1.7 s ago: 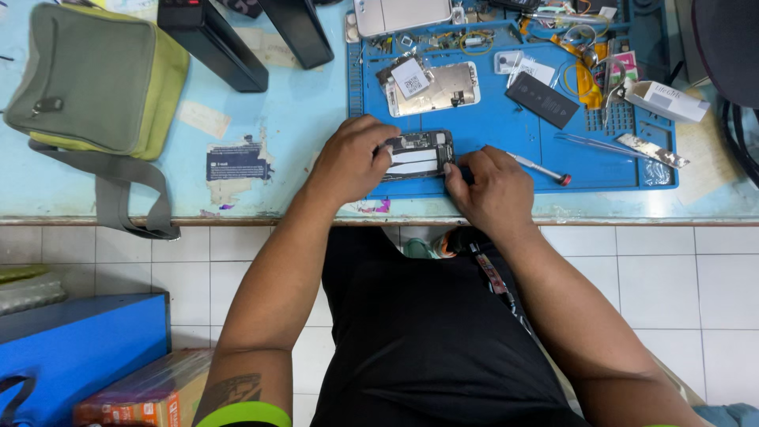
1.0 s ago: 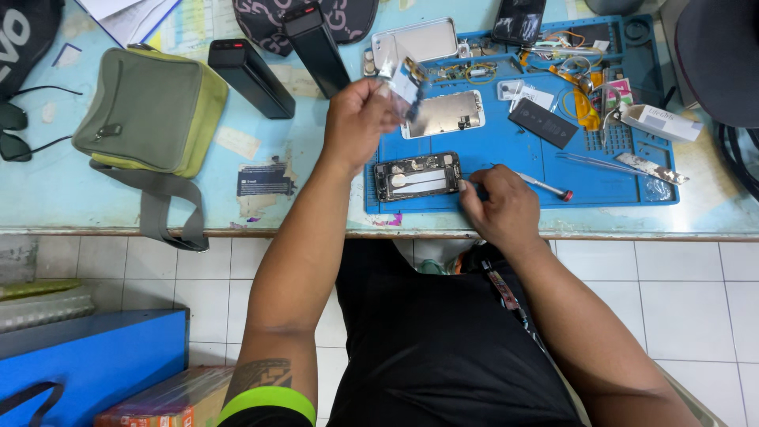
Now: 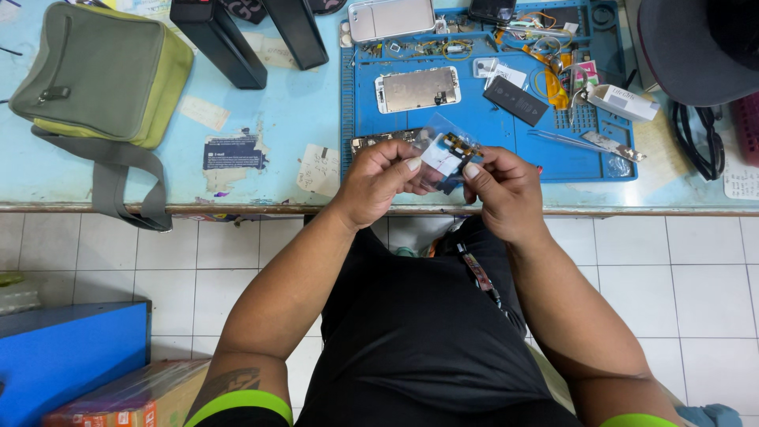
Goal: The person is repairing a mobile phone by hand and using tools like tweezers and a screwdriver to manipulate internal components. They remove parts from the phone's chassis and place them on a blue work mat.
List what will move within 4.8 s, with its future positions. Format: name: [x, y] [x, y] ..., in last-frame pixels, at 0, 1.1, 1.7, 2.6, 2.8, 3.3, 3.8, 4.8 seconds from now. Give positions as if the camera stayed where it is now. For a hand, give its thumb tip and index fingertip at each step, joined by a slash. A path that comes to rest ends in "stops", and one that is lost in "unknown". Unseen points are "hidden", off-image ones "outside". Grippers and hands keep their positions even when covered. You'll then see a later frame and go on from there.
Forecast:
clear plastic bag with white label: [444, 152] [444, 171] [437, 186] [425, 172] [435, 175] [446, 164] [439, 161] [455, 166]
black charging port flex cable: [455, 157] [466, 163] [433, 202] [453, 189] [456, 191] [476, 179] [466, 175] [485, 172]
left hand: [414, 162]/[424, 164] [434, 201]/[429, 190] [412, 179]/[406, 173] [386, 170]/[377, 151] [416, 175]/[421, 163] [406, 155]/[416, 148] [394, 139]/[394, 151] [376, 146]/[375, 139]
right hand: [471, 168]/[468, 156] [462, 199]/[473, 179] [447, 205]/[462, 182] [468, 191]/[469, 187] [474, 191]/[471, 186] [493, 176]/[491, 178] [483, 170]/[481, 172] [497, 163]/[498, 166]

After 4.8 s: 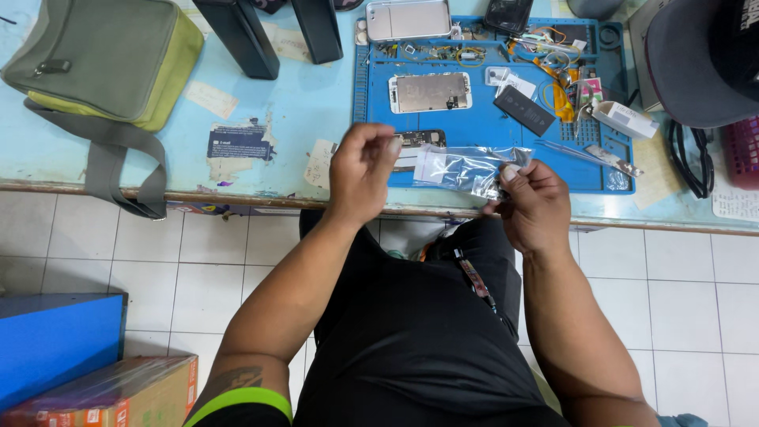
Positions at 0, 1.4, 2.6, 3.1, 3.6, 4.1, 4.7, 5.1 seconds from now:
clear plastic bag with white label: [467, 170] [467, 168] [458, 160] [442, 172] [459, 159] [490, 115] [383, 68] [326, 94]
black charging port flex cable: [496, 178] [485, 178] [476, 170] [460, 177] [446, 166] [387, 154] [371, 165] [398, 168]
left hand: [395, 144]/[392, 137] [435, 179]/[439, 163] [439, 187]/[445, 183] [427, 196]/[436, 186] [405, 189]/[421, 180] [346, 176]/[359, 172] [348, 188]/[342, 182] [372, 190]/[366, 171]
right hand: [509, 170]/[510, 173] [496, 175]/[496, 179] [484, 176]/[480, 171] [484, 177]/[476, 170] [495, 166]/[488, 170] [533, 142]/[535, 138] [422, 74]/[423, 69] [427, 178]/[420, 163]

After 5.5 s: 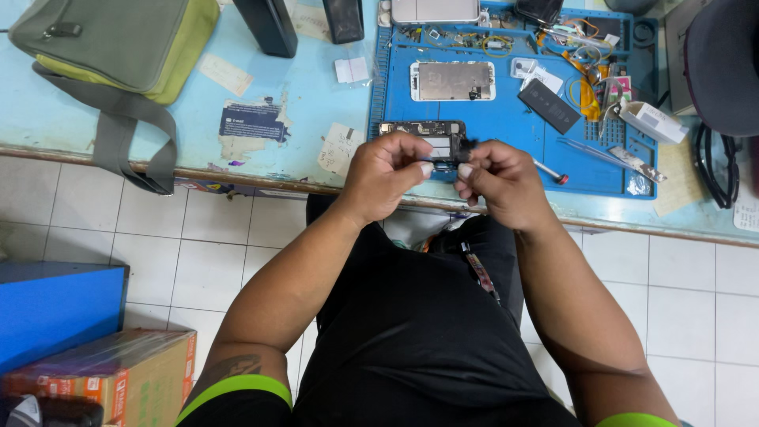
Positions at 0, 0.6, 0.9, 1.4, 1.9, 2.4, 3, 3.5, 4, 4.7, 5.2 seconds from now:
black charging port flex cable: [453, 158] [462, 175] [464, 179] [461, 173] [465, 188] [458, 174] [450, 150] [456, 159] [457, 165] stops
left hand: [429, 170]/[429, 155] [444, 169]/[448, 152] [449, 176]/[454, 162] [443, 174]/[451, 168] [444, 178]/[450, 166] [440, 167]/[437, 152] [431, 141]/[426, 137] [435, 159]/[429, 153] [436, 168]/[431, 158] [434, 169]/[428, 165] [437, 166]/[432, 160]
right hand: [466, 168]/[466, 166] [478, 191]/[481, 180] [479, 194]/[489, 179] [477, 188]/[481, 169] [487, 180]/[486, 177] [479, 182]/[479, 163] [476, 166]/[482, 151] [469, 173]/[481, 169] [472, 179]/[479, 171] [460, 201]/[468, 191] [463, 196]/[468, 182]

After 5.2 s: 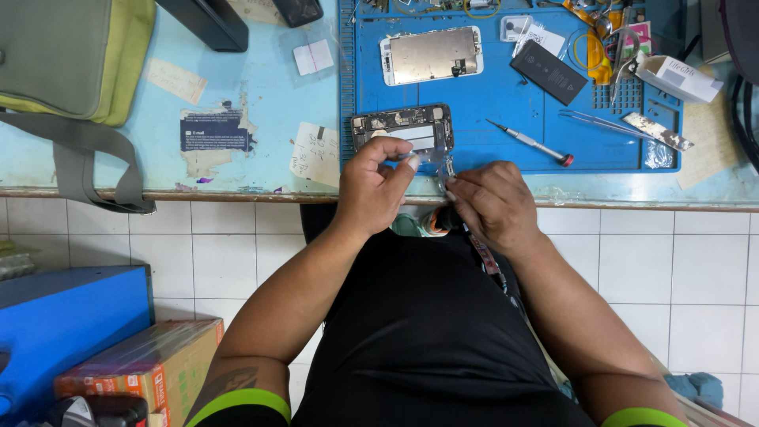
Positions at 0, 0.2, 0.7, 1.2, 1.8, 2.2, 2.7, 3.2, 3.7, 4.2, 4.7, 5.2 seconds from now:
black charging port flex cable: [436, 161] [439, 171] [448, 173] [452, 169] [458, 164] [461, 163] [463, 162] [471, 145] [466, 147] [462, 146] [463, 142] [457, 134]
open phone chassis: [402, 129] [402, 129] [423, 134] [427, 136] [435, 132] [434, 132] [428, 135] [425, 130] [421, 134] [422, 134] [411, 139] [411, 140]
left hand: [417, 163]/[411, 155] [411, 130]/[411, 115] [437, 106]/[449, 105] [449, 108]/[450, 105] [447, 110]/[468, 102] [445, 109]/[458, 103] [438, 101]/[453, 97] [434, 105]/[454, 97] [426, 108]/[453, 101] [428, 106]/[453, 98] [421, 105]/[453, 104] [424, 103]/[456, 107]
right hand: [449, 195]/[452, 182] [459, 199]/[464, 192] [466, 202]/[471, 193] [469, 199]/[477, 190] [473, 193]/[481, 186] [475, 194]/[482, 184] [473, 191]/[485, 184] [480, 181]/[489, 173] [475, 181]/[484, 173] [474, 181]/[481, 171] [475, 173]/[481, 165] [462, 164]/[466, 156]

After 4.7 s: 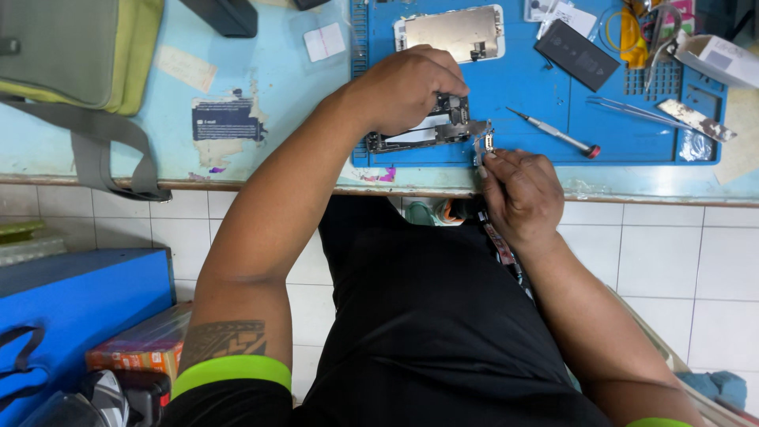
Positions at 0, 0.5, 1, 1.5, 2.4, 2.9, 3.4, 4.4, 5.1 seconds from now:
black charging port flex cable: [472, 132] [466, 123] [449, 136] [453, 140] [477, 154] [504, 132] stops
open phone chassis: [420, 128] [420, 129] [420, 128] [428, 124] [435, 124] [453, 113] [454, 113] [442, 126] [455, 135]
metal tweezers: [637, 113] [637, 113] [637, 113] [637, 113] [637, 113] [637, 113] [637, 113] [613, 99] [500, 143]
left hand: [430, 93]/[464, 92] [433, 91]/[467, 95] [435, 95]/[466, 91] [434, 95]/[460, 94] [442, 96]/[457, 85] [451, 107]/[462, 90] [455, 101]/[457, 86] [446, 160]/[452, 90] [448, 169]/[455, 110]
right hand: [484, 165]/[490, 156] [471, 154]/[474, 146] [466, 167]/[472, 157] [472, 172]/[478, 161] [497, 182]/[508, 177] [522, 158]/[531, 157] [519, 157]/[532, 153] [624, 117]/[635, 104] [502, 154]/[504, 132]

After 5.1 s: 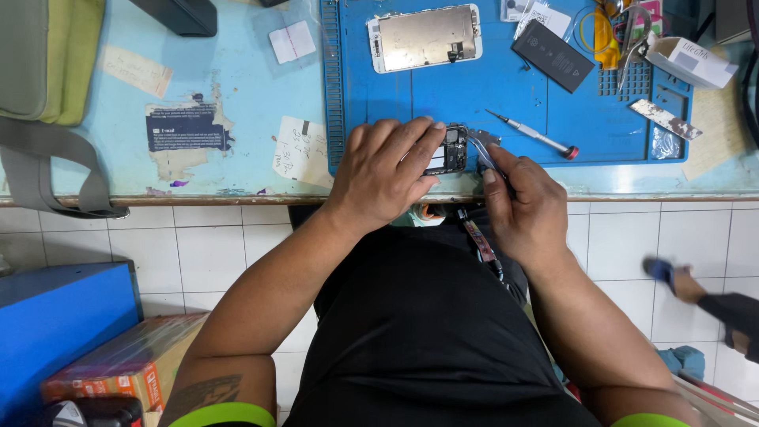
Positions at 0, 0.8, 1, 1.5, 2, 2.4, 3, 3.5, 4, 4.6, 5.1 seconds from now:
open phone chassis: [441, 152] [446, 154] [447, 156] [448, 156] [444, 163] [441, 166] [443, 164] [446, 160] [434, 132] [422, 137] [441, 137]
metal tweezers: [487, 158] [486, 165] [486, 164] [484, 165] [485, 162] [492, 163] [510, 173] [559, 166] [612, 107] stops
left hand: [434, 185]/[441, 127] [439, 187]/[443, 131] [439, 187]/[443, 132] [441, 189]/[446, 133] [444, 192]/[448, 134] [443, 197]/[447, 139] [443, 197]/[446, 156] [445, 191]/[447, 154] [435, 161]/[443, 109] [432, 110]/[448, 96] [430, 134]/[456, 106]
right hand: [491, 171]/[493, 147] [485, 184]/[487, 155] [486, 183]/[486, 152] [484, 186]/[480, 154] [494, 180]/[483, 155] [506, 177]/[489, 159] [521, 187]/[508, 166] [566, 180]/[558, 158] [626, 128]/[623, 110] stops

